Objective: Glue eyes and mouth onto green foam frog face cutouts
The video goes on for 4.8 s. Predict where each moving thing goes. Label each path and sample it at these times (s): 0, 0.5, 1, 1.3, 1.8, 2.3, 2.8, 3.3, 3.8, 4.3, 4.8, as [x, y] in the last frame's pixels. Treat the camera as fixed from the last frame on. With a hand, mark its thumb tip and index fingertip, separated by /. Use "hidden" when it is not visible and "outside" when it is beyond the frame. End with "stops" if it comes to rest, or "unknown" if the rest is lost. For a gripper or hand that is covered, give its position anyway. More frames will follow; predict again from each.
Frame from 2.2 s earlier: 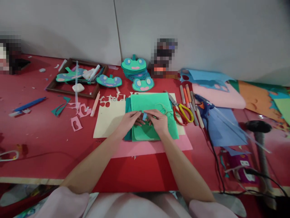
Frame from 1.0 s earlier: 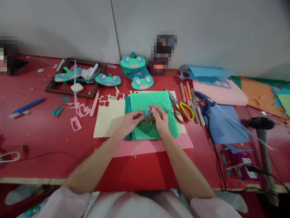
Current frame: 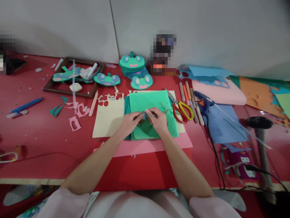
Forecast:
small blue foam piece: [144, 115] [145, 115] [145, 114] [144, 115] [144, 114] [143, 115] [145, 114] [145, 114] [145, 113] [144, 113] [140, 111]
left hand: [144, 115]/[144, 120] [145, 115]/[144, 120] [146, 118]/[144, 118] [145, 116]/[143, 119] [145, 116]/[144, 119] [145, 117]/[145, 117] [145, 117]/[144, 118] [145, 115]/[143, 119] [144, 116]/[144, 115] [144, 114]/[143, 116] [141, 111]/[140, 112]

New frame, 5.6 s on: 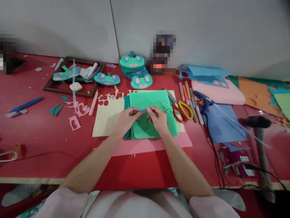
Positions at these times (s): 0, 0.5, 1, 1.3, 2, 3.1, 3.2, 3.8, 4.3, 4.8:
blue hot glue gun: [205, 102] [205, 102] [205, 102] [205, 102] [205, 102] [221, 91] [205, 95] [172, 108] [171, 108] [170, 108]
right hand: [147, 110]/[145, 110] [145, 111]/[145, 111] [145, 111]/[144, 111] [145, 111]/[145, 111] [164, 104]/[160, 103] [217, 98]/[218, 101] [195, 102]/[205, 103] [167, 115]/[176, 110] stops

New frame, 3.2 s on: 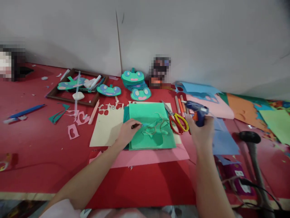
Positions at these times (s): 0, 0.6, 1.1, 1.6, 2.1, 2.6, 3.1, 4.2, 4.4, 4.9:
blue hot glue gun: [198, 110] [169, 120] [168, 120] [167, 120] stops
right hand: [190, 116]/[198, 117] [165, 127]/[173, 122] [164, 127]/[172, 122] [164, 128]/[171, 123] [163, 128]/[168, 123] [163, 128]/[168, 123] [163, 128]/[168, 123] [166, 129]/[167, 123] stops

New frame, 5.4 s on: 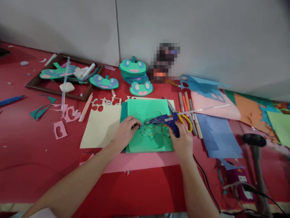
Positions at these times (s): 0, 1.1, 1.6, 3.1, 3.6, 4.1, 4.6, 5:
small blue foam piece: [142, 126] [142, 124] [142, 124] [143, 124] [142, 125] [142, 125] [143, 118] [145, 119]
blue hot glue gun: [168, 121] [172, 120] [195, 115] [202, 117] [204, 120] stops
left hand: [138, 126]/[141, 127] [137, 126]/[141, 127] [137, 126]/[141, 127] [137, 126]/[138, 125] [137, 126]/[138, 125] [138, 125]/[139, 127] [140, 120]/[139, 122] [141, 121]/[141, 123]
right hand: [171, 128]/[173, 122] [171, 129]/[177, 124] [188, 123]/[196, 121] [202, 124]/[207, 121] [169, 122]/[162, 123] [160, 121]/[156, 123] [156, 121]/[151, 120] [146, 124]/[143, 123]

